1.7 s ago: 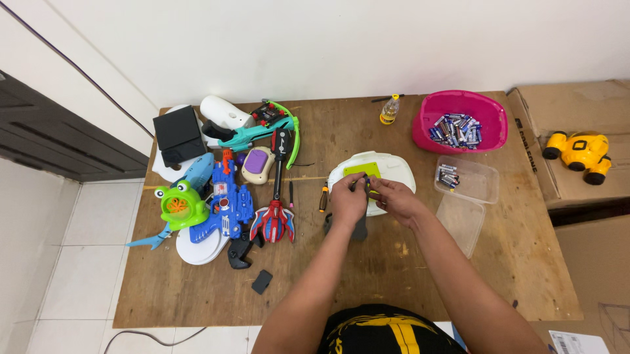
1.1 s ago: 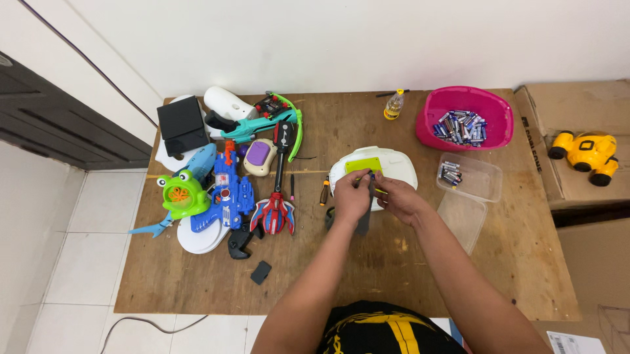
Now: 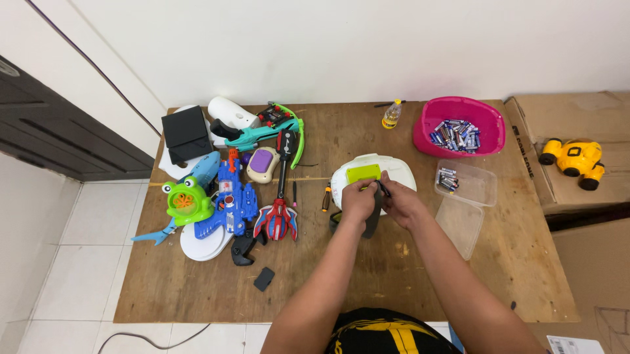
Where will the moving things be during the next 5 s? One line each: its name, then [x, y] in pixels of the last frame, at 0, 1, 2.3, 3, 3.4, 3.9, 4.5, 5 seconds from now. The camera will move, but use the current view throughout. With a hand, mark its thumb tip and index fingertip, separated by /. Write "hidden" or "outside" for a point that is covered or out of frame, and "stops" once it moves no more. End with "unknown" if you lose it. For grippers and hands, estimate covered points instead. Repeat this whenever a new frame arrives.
dark grey sandpaper sheet: [371, 214] [366, 215] [358, 211] [354, 218] [355, 218] [358, 218] stops
left hand: [375, 183]/[377, 182] [374, 185]/[370, 189] [363, 175]/[367, 176] [353, 182]/[356, 187] [357, 182]/[356, 180] [366, 182]/[367, 179] [371, 179]/[372, 183] [369, 183]/[373, 187]
right hand: [386, 172]/[382, 186] [381, 185]/[380, 188] [370, 189]/[369, 181] [374, 194]/[375, 178] [373, 199]/[373, 180] [374, 197]/[372, 181] [376, 186]/[371, 191] [375, 189]/[372, 198]

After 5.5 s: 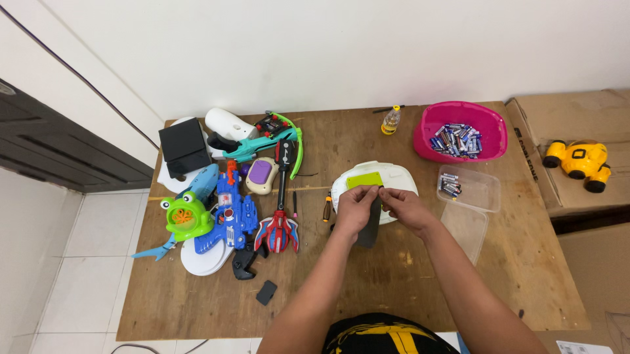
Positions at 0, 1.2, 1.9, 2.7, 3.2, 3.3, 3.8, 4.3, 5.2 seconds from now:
left hand: [374, 190]/[379, 191] [375, 189]/[376, 188] [365, 185]/[370, 188] [359, 187]/[358, 186] [363, 189]/[363, 188] [365, 188]/[365, 187] [357, 184]/[361, 184] [362, 185]/[366, 187] [370, 185]/[368, 185]
right hand: [382, 192]/[376, 198] [386, 183]/[384, 196] [379, 200]/[373, 190] [379, 194]/[379, 184] [375, 196]/[375, 189] [374, 196]/[374, 189] [375, 188]/[367, 185] [379, 186]/[363, 184] [382, 186]/[370, 186]

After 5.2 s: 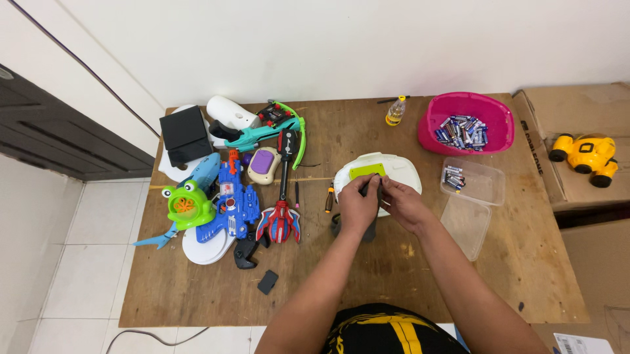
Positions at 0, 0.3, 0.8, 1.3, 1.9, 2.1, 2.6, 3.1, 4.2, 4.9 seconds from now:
blue and silver AA battery: [381, 184] [379, 184] [379, 181] [378, 180] [381, 179] [380, 181] [385, 178] [458, 155] [392, 179] [395, 182]
left hand: [374, 178]/[372, 177] [373, 177]/[371, 176] [370, 177]/[369, 178] [370, 178]/[370, 181] [376, 178]/[375, 181] [374, 182]/[371, 185] [378, 182]/[373, 184] [372, 173]/[369, 175] [380, 170]/[380, 169] [385, 171]/[386, 170]
right hand: [386, 179]/[374, 179] [387, 177]/[373, 179] [387, 180]/[375, 181] [386, 181]/[375, 181] [388, 175]/[377, 181] [386, 176]/[376, 184] [393, 171]/[382, 181] [472, 153]/[449, 150] [394, 163]/[386, 170] [391, 165]/[386, 169]

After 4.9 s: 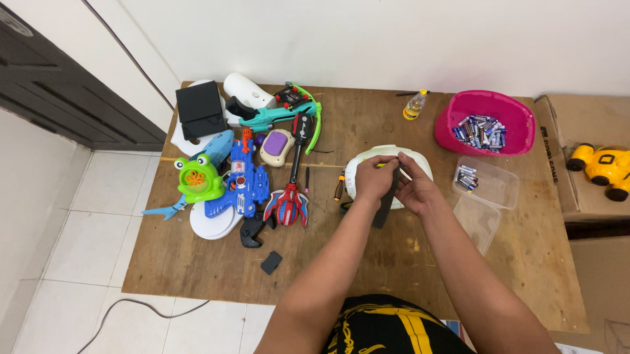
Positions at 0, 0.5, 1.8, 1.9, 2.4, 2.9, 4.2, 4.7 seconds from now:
blue and silver AA battery: [405, 173] [405, 173] [398, 165] [397, 167] [396, 170] [390, 176] [388, 176] [387, 181]
dark grey sandpaper sheet: [386, 200] [389, 197] [387, 196] [385, 198] [378, 195] [377, 202] [371, 208] [367, 212]
left hand: [396, 161]/[397, 160] [397, 158]/[399, 159] [388, 164]/[388, 162] [387, 165]/[387, 162] [377, 160]/[381, 158] [380, 168]/[384, 168] [383, 169]/[380, 169] [383, 175]/[376, 178]
right hand: [403, 155]/[396, 159] [406, 155]/[398, 161] [404, 155]/[395, 158] [401, 156]/[394, 158] [402, 164]/[396, 165] [393, 172]/[393, 167] [385, 181]/[388, 172] [387, 186]/[386, 176]

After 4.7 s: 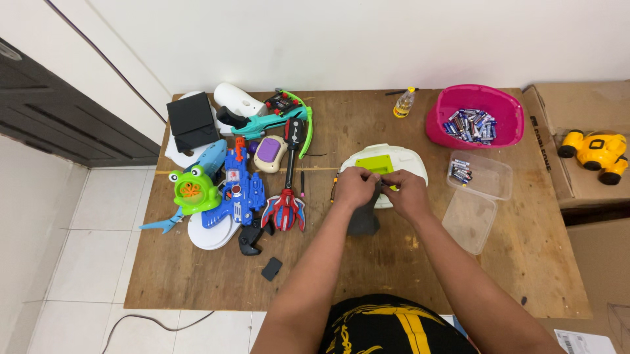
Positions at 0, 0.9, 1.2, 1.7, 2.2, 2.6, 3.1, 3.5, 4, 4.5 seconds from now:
blue and silver AA battery: [382, 182] [378, 181] [380, 182] [378, 188] [382, 178] [381, 175] [381, 178] [381, 179] [387, 173] [441, 158]
left hand: [378, 176]/[372, 179] [372, 177]/[368, 181] [373, 179]/[371, 181] [371, 181]/[369, 187] [364, 172]/[362, 176] [368, 171]/[368, 165] [376, 170]/[374, 167] [379, 170]/[378, 168] [382, 172]/[383, 169] [371, 173]/[365, 170]
right hand: [383, 187]/[382, 177] [379, 188]/[377, 178] [379, 188]/[377, 178] [377, 194]/[375, 184] [386, 181]/[380, 167] [386, 183]/[378, 169] [388, 179]/[378, 172] [387, 178]/[379, 177] [390, 178]/[382, 176] [450, 151]/[438, 159]

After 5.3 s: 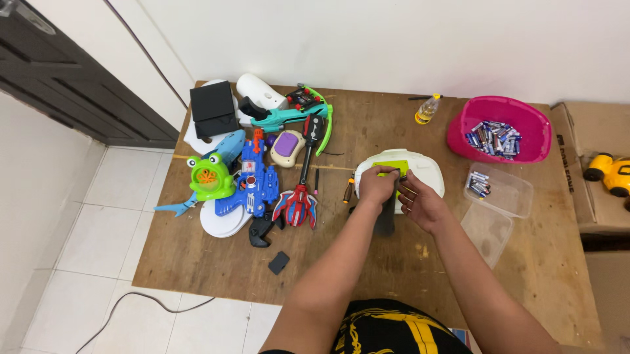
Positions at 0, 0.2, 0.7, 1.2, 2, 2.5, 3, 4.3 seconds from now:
blue and silver AA battery: [403, 184] [405, 187] [411, 190] [453, 169] [414, 183] [414, 184] [415, 184] [430, 187]
dark grey sandpaper sheet: [386, 213] [387, 211] [387, 213] [386, 205] [397, 208] [400, 209] [399, 206] [366, 228]
left hand: [398, 173]/[395, 173] [399, 171]/[397, 173] [401, 177]/[398, 179] [387, 167]/[388, 169] [406, 166]/[401, 168] [409, 162]/[406, 168] [404, 163]/[402, 168] [358, 218]/[346, 213]
right hand: [412, 173]/[404, 183] [410, 172]/[403, 183] [417, 172]/[409, 185] [471, 163]/[446, 171] [420, 162]/[406, 171] [419, 165]/[402, 175] [415, 165]/[406, 172] [427, 191]/[429, 180]

